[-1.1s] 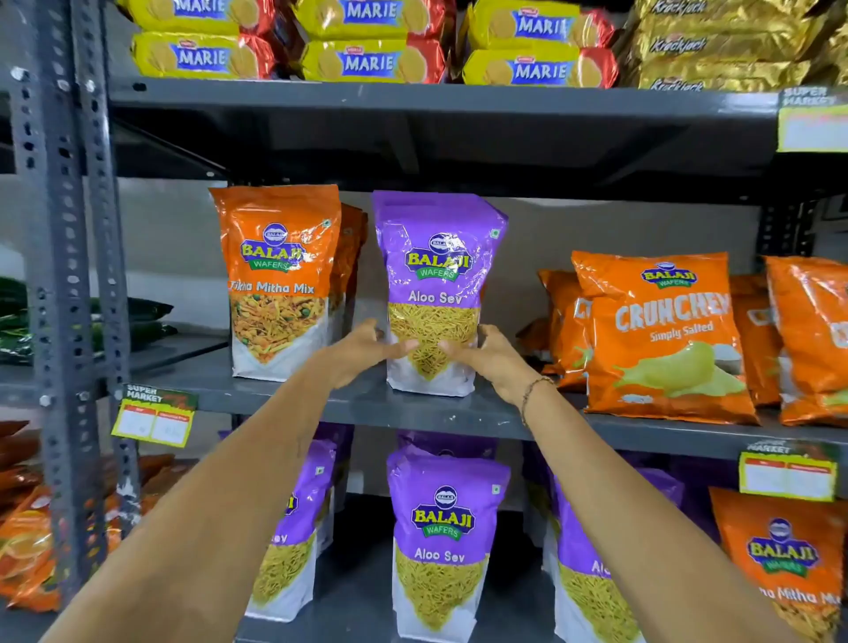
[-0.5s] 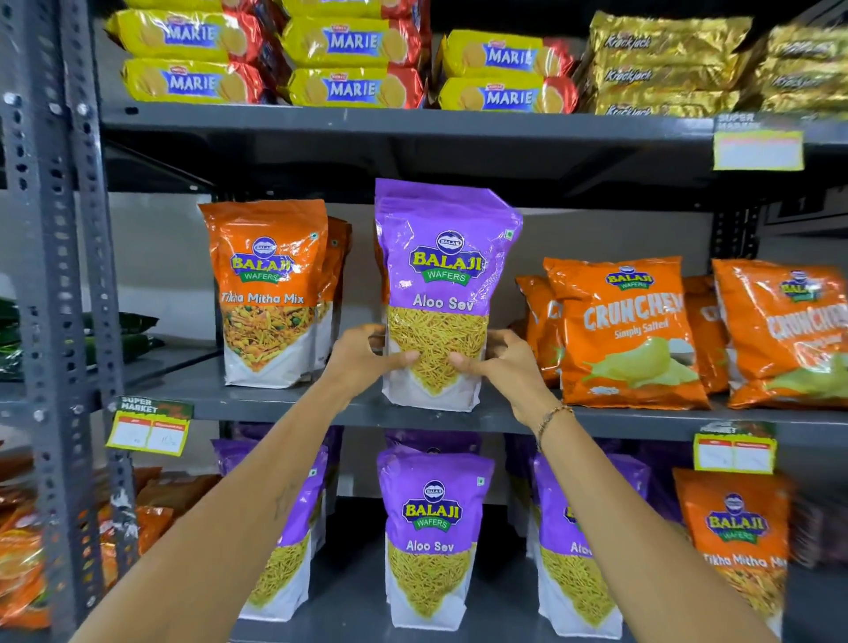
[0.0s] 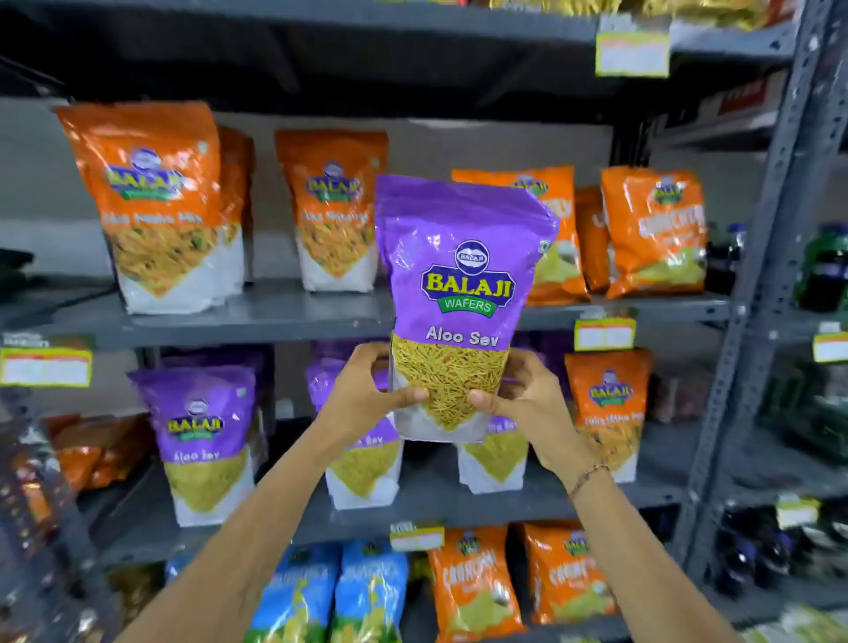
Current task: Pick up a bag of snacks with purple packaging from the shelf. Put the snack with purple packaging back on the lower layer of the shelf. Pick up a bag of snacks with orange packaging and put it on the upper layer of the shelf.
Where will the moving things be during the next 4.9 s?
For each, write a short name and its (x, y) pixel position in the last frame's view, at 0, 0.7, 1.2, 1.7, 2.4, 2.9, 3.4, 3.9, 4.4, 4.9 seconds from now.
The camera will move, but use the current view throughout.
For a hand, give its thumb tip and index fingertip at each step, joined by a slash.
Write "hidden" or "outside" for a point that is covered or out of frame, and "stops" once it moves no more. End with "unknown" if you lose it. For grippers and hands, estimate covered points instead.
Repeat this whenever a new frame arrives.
purple Balaji Aloo Sev bag: (457, 312) (555, 437) (557, 428) (565, 418) (564, 406) stops
orange Balaji Tikha Mitha Mix bag: (608, 412) (608, 412) (601, 409) (622, 413) (661, 433) (620, 369) (400, 216) (325, 190) (330, 214) (329, 216)
left hand: (428, 395)/(403, 353) (579, 490)/(556, 479) (583, 467)/(560, 475) (587, 454)/(547, 445) (648, 492)/(601, 462) (612, 458)/(588, 432) (394, 310)/(385, 297) (320, 260)/(313, 244) (321, 270)/(318, 256) (330, 285)/(323, 250)
right hand: (470, 400)/(491, 356) (603, 481)/(597, 452) (615, 460)/(623, 437) (626, 465)/(643, 452) (661, 495)/(684, 479) (635, 456)/(645, 424) (414, 315)/(429, 286) (331, 262)/(350, 246) (333, 273)/(353, 258) (329, 270)/(356, 253)

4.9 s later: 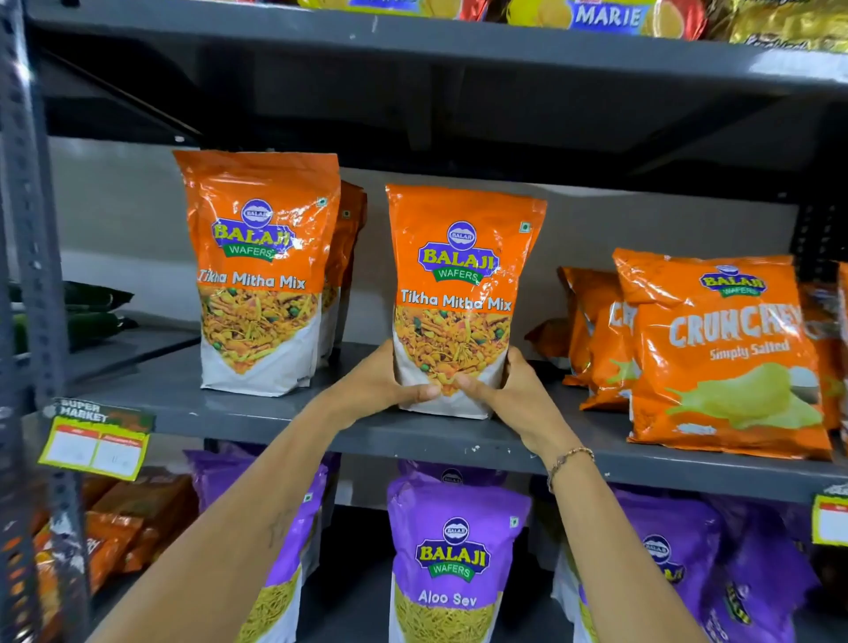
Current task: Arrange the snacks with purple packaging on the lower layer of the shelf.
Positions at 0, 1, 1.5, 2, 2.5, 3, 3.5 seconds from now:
purple Balaji Aloo Sev bag: (753, 587) (753, 587) (753, 587) (755, 625) (735, 616) (788, 611) (787, 607)
orange Balaji Tikha Mitha Mix bag: (457, 297) (455, 299) (465, 366) hidden hidden hidden hidden
left hand: (448, 389)/(441, 338) (437, 374)/(401, 343) outside outside outside outside/(736, 641) outside/(739, 641)
right hand: (454, 373)/(479, 345) (496, 369)/(520, 349) outside outside outside/(756, 640) outside outside

